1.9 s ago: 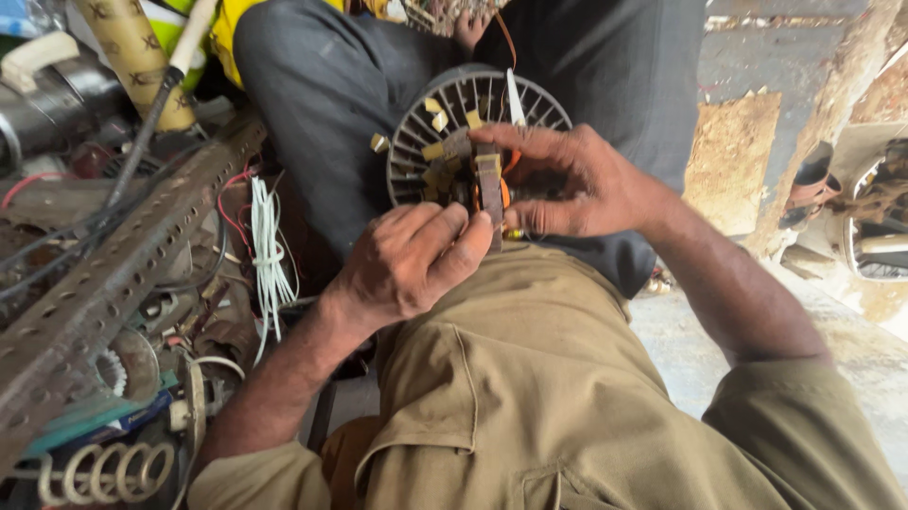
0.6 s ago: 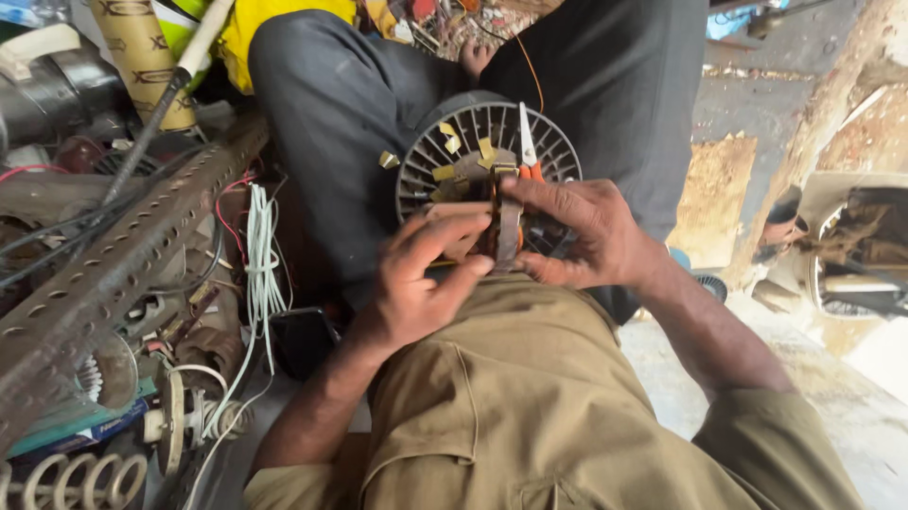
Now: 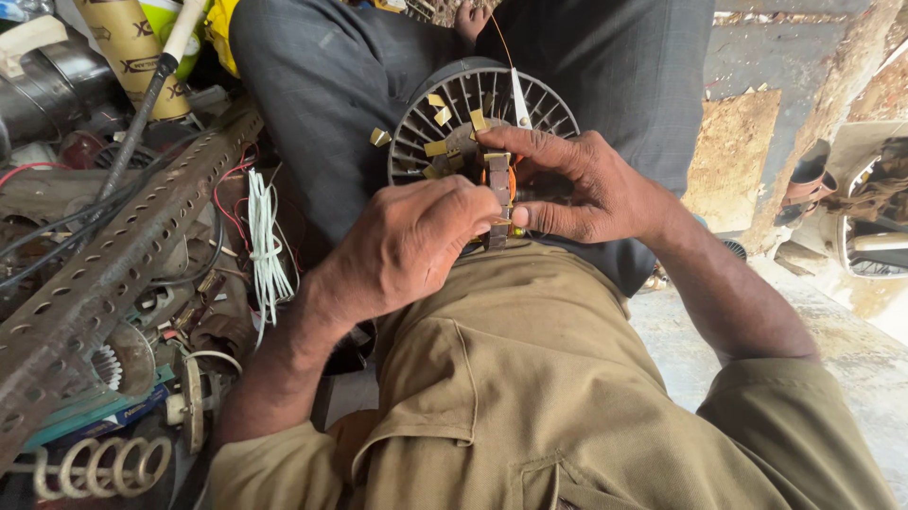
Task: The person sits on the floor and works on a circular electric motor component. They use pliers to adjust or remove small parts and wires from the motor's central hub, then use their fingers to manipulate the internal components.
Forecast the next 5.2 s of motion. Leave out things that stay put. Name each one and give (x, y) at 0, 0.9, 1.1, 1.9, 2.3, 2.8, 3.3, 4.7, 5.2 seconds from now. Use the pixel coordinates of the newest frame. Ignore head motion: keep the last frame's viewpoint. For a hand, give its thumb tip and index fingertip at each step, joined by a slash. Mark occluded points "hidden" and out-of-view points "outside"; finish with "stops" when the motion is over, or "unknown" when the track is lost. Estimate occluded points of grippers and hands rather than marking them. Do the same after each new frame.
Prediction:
flat brown fibre tool: (497, 221) hidden hidden hidden hidden hidden hidden (469, 196) (499, 219)
left hand: (486, 226)/(484, 208) (447, 200)/(456, 191) (477, 218)/(467, 211) (484, 221)/(475, 217) (482, 224)/(475, 218) (476, 220)/(471, 217) (455, 201)/(458, 177) (465, 195)/(466, 178) (483, 215)/(490, 204)
right hand: (515, 219)/(486, 133) (517, 224)/(481, 133) (514, 220)/(481, 134) (520, 226)/(485, 138) (517, 228)/(485, 139) (514, 221)/(487, 138) (518, 208)/(487, 133) (513, 211)/(484, 142) (516, 225)/(481, 154)

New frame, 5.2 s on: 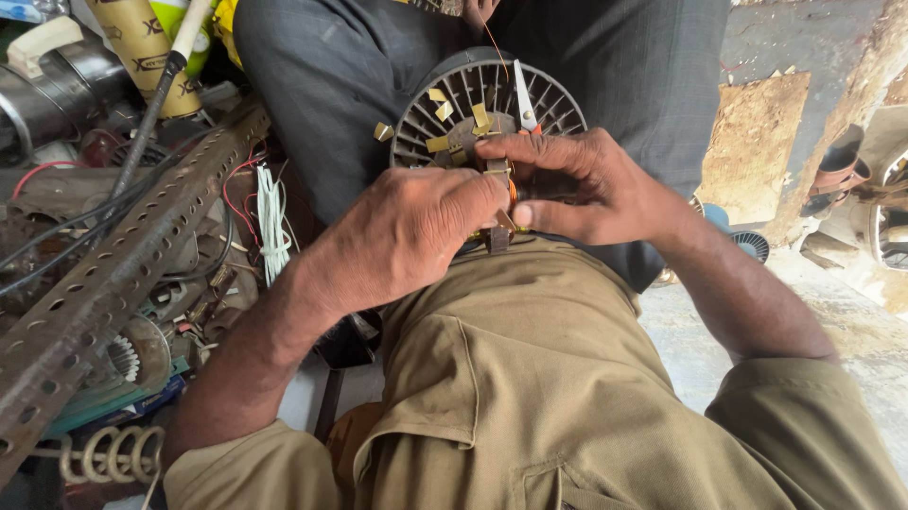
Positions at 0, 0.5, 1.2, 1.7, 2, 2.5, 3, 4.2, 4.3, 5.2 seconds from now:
flat brown fibre tool: (502, 215) (480, 199) (453, 179) (454, 179) (454, 174) (452, 181) (451, 179) hidden hidden hidden
left hand: (486, 212)/(493, 200) (453, 206)/(462, 200) (494, 214)/(492, 214) (493, 218)/(491, 214) (491, 217)/(487, 214) (492, 221)/(488, 221) (491, 219)/(488, 219) (485, 235)/(492, 202) (487, 239)/(496, 206) (506, 243)/(499, 236)

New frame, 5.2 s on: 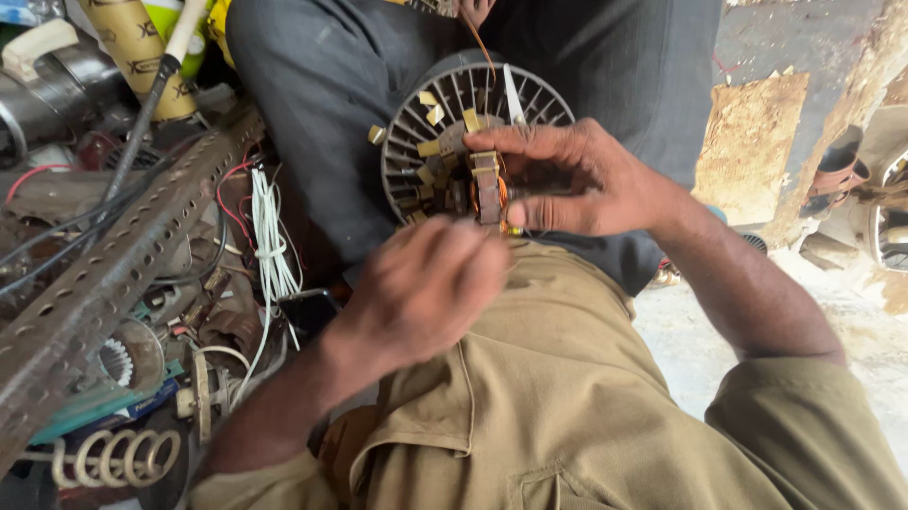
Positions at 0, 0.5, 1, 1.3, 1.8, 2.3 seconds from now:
motor stator with copper windings: (488, 193) (496, 200) (510, 200) (510, 196) (493, 195) (493, 199)
flat brown fibre tool: hidden (422, 195) (446, 199) (454, 191) (434, 191) (483, 210)
left hand: (497, 246)/(489, 240) (436, 213)/(426, 188) (493, 221)/(477, 179) (494, 216)/(479, 169) (443, 198)/(423, 171) (486, 212)/(478, 197)
right hand: (509, 218)/(468, 141) (518, 224)/(480, 140) (526, 223)/(495, 137) (523, 225)/(502, 138) (512, 216)/(476, 130) (512, 220)/(474, 141)

